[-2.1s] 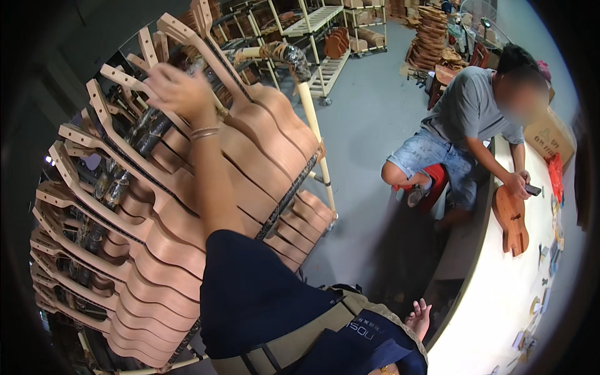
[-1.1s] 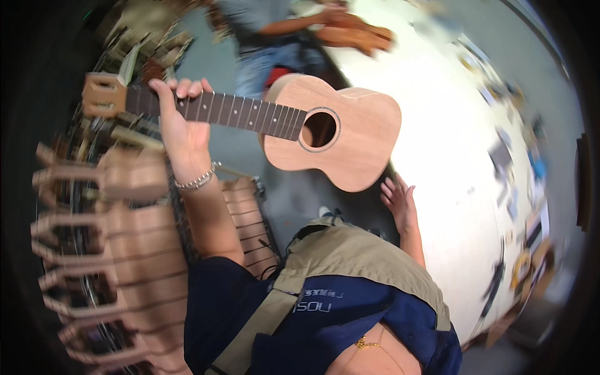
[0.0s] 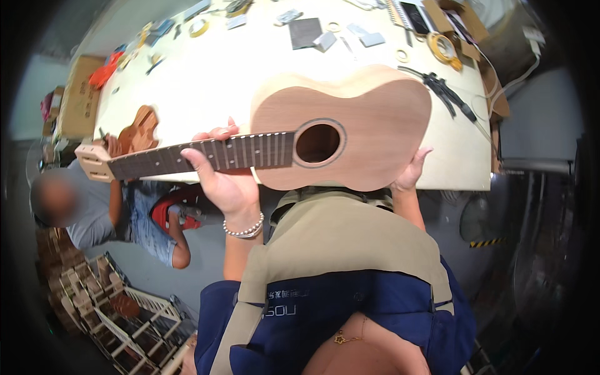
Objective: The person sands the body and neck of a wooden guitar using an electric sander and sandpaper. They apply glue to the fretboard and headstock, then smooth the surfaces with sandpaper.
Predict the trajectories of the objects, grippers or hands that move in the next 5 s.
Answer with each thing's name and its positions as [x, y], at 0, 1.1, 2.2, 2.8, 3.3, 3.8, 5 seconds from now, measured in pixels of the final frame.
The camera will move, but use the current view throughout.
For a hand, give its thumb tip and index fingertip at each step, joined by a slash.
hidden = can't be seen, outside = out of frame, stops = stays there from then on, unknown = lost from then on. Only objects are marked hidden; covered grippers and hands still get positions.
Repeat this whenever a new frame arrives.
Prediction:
unfinished small wooden guitar: [319, 139] [342, 102] [314, 142] [358, 93] [382, 116] [391, 115] [349, 110]
left hand: [181, 156]/[205, 135] [197, 93]/[215, 85] [221, 86]/[239, 78] [302, 74]/[251, 20] [366, 88]/[314, 10] [378, 68]/[338, 15] [287, 72]/[256, 56]
right hand: [430, 147]/[399, 122] [470, 150]/[431, 96] [423, 148]/[395, 156] [392, 153]/[409, 131] [396, 168]/[419, 155] [399, 186]/[423, 174] [406, 176]/[442, 156]

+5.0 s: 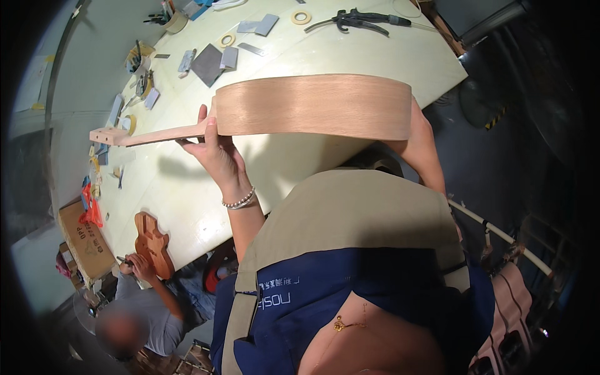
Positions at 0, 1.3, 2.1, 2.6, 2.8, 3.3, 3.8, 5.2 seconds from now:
unfinished small wooden guitar: [281, 111] [242, 112] [265, 132] [291, 105] [293, 99] [268, 145] [180, 251] [199, 225]
small flat scraper blade: [260, 117] [260, 117] [260, 117] [260, 117] [260, 117] [260, 117] [260, 117] [195, 199]
left hand: [208, 120]/[179, 123] [178, 141]/[185, 129] [185, 133]/[177, 127] [248, 94]/[221, 63] [263, 79]/[228, 55] [195, 208]/[182, 158] [170, 253]/[146, 240] [246, 206]/[166, 255]
right hand: [376, 127]/[398, 84] [362, 101]/[347, 60] [342, 123]/[364, 71] [345, 116]/[356, 62] [335, 121]/[356, 60] [342, 135]/[332, 100] [254, 120]/[266, 106] [221, 172]/[211, 175]

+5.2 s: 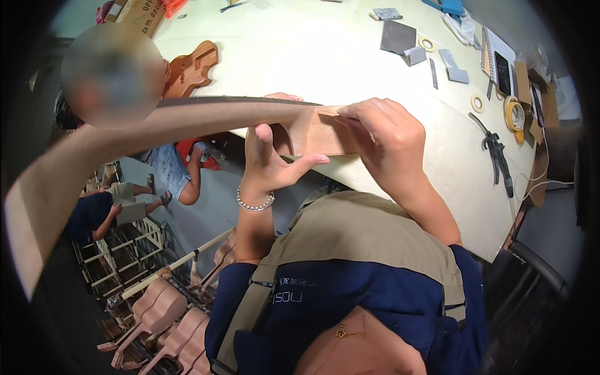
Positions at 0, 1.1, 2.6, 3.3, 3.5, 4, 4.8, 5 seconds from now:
unfinished small wooden guitar: [300, 129] [313, 124] [355, 99] [363, 110] [359, 112] [383, 106] [412, 117] [412, 119]
small flat scraper blade: [328, 112] [333, 126] [451, 148] stops
left hand: [332, 158]/[261, 119] [331, 154]/[272, 114] [273, 52]/[263, 42] [265, 81]/[276, 63] [262, 83]/[274, 64] [243, 93]/[258, 74] [241, 100]/[258, 86] [240, 102]/[255, 87]
right hand: [355, 119]/[351, 114] [349, 138]/[345, 129] [431, 136]/[419, 124] [465, 152]/[442, 123] [467, 153]/[445, 123] [477, 154]/[447, 115] [476, 170]/[454, 106] [453, 155]/[453, 112]

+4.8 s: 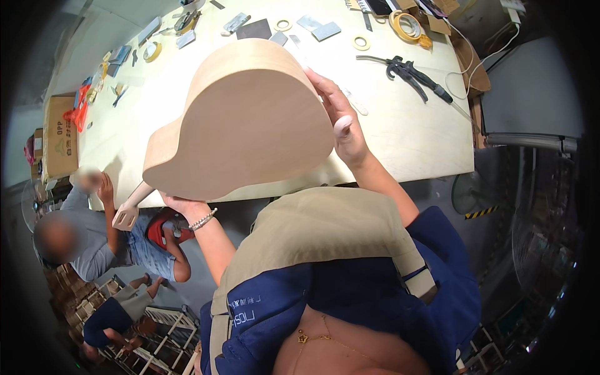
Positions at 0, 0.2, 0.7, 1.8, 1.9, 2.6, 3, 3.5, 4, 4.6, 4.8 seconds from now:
unfinished small wooden guitar: [234, 131] [239, 131] [266, 137] [281, 143] stops
red electric palm sander: hidden hidden hidden hidden hidden [312, 132] [312, 130] [321, 218] [364, 229] [552, 192] [548, 222]
left hand: [158, 180]/[162, 162] [158, 181]/[162, 163] [191, 164]/[203, 159] [307, 224]/[308, 223] [313, 225]/[314, 225] [337, 241]/[333, 240] [332, 230]/[325, 228] [310, 246]/[304, 235] [352, 250]/[337, 219] [348, 180]/[344, 154] [360, 194]/[364, 178]
right hand: [351, 120]/[305, 72] [316, 124]/[307, 79] [380, 95]/[390, 82] [325, 230]/[326, 228] [328, 227]/[329, 224] [337, 143]/[340, 141] [319, 127]/[322, 125] [334, 193]/[336, 209] [389, 194]/[368, 199] [550, 199]/[568, 205] [550, 237]/[558, 241]

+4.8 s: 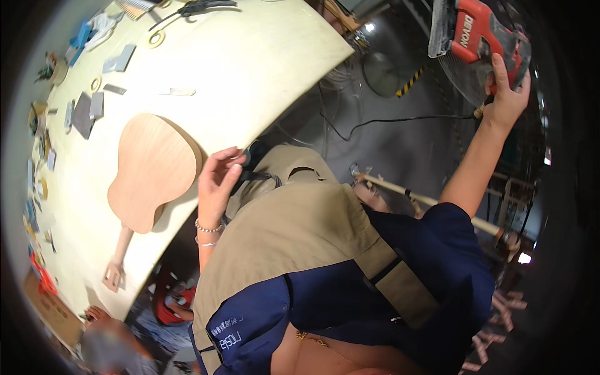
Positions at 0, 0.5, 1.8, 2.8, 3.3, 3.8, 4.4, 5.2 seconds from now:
red electric palm sander: [478, 39] [541, 221] [289, 195] [354, 123] [357, 137] [416, 162] [364, 175] [506, 161]
clear plastic air hose: [333, 103] [318, 138] [322, 104] [274, 145] [280, 149] [347, 106] [337, 57] [345, 60]
left hand: [238, 168]/[234, 150] [304, 162]/[305, 154] [298, 200]/[281, 192] [357, 126]/[353, 120] [331, 144]/[353, 136] [359, 101]/[345, 118] [349, 53]/[347, 58] [306, 147]/[305, 149]
right hand: [495, 56]/[509, 55] [535, 265]/[538, 241] [325, 125]/[339, 122] [370, 133]/[360, 141] [369, 138]/[362, 144] [403, 167]/[420, 170] [367, 192]/[382, 179] [505, 173]/[509, 167]

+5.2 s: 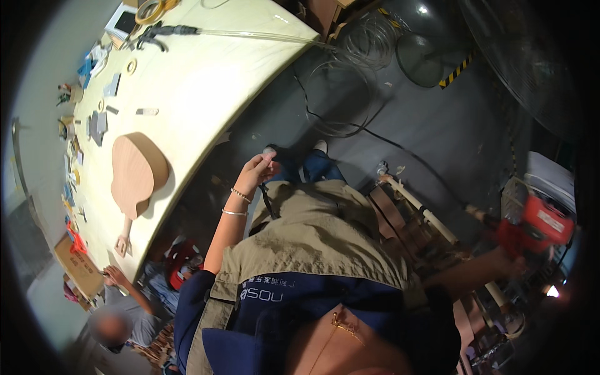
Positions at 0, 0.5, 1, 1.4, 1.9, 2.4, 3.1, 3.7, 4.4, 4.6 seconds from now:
red electric palm sander: [542, 214] hidden hidden hidden [385, 170] [379, 119] [362, 139] [369, 164] [479, 248] [479, 261]
clear plastic air hose: [323, 47] [323, 47] [323, 47] [323, 47] [366, 89] [351, 129] [332, 154] [271, 96] [272, 103] [262, 103]
left hand: [269, 154]/[275, 154] [308, 133]/[309, 135] [354, 135]/[356, 127] [332, 129]/[330, 126] [369, 111]/[369, 112] [350, 136]/[337, 143] [323, 154]/[306, 146] [246, 97]/[261, 102] [254, 127]/[250, 125] [259, 132]/[254, 127]

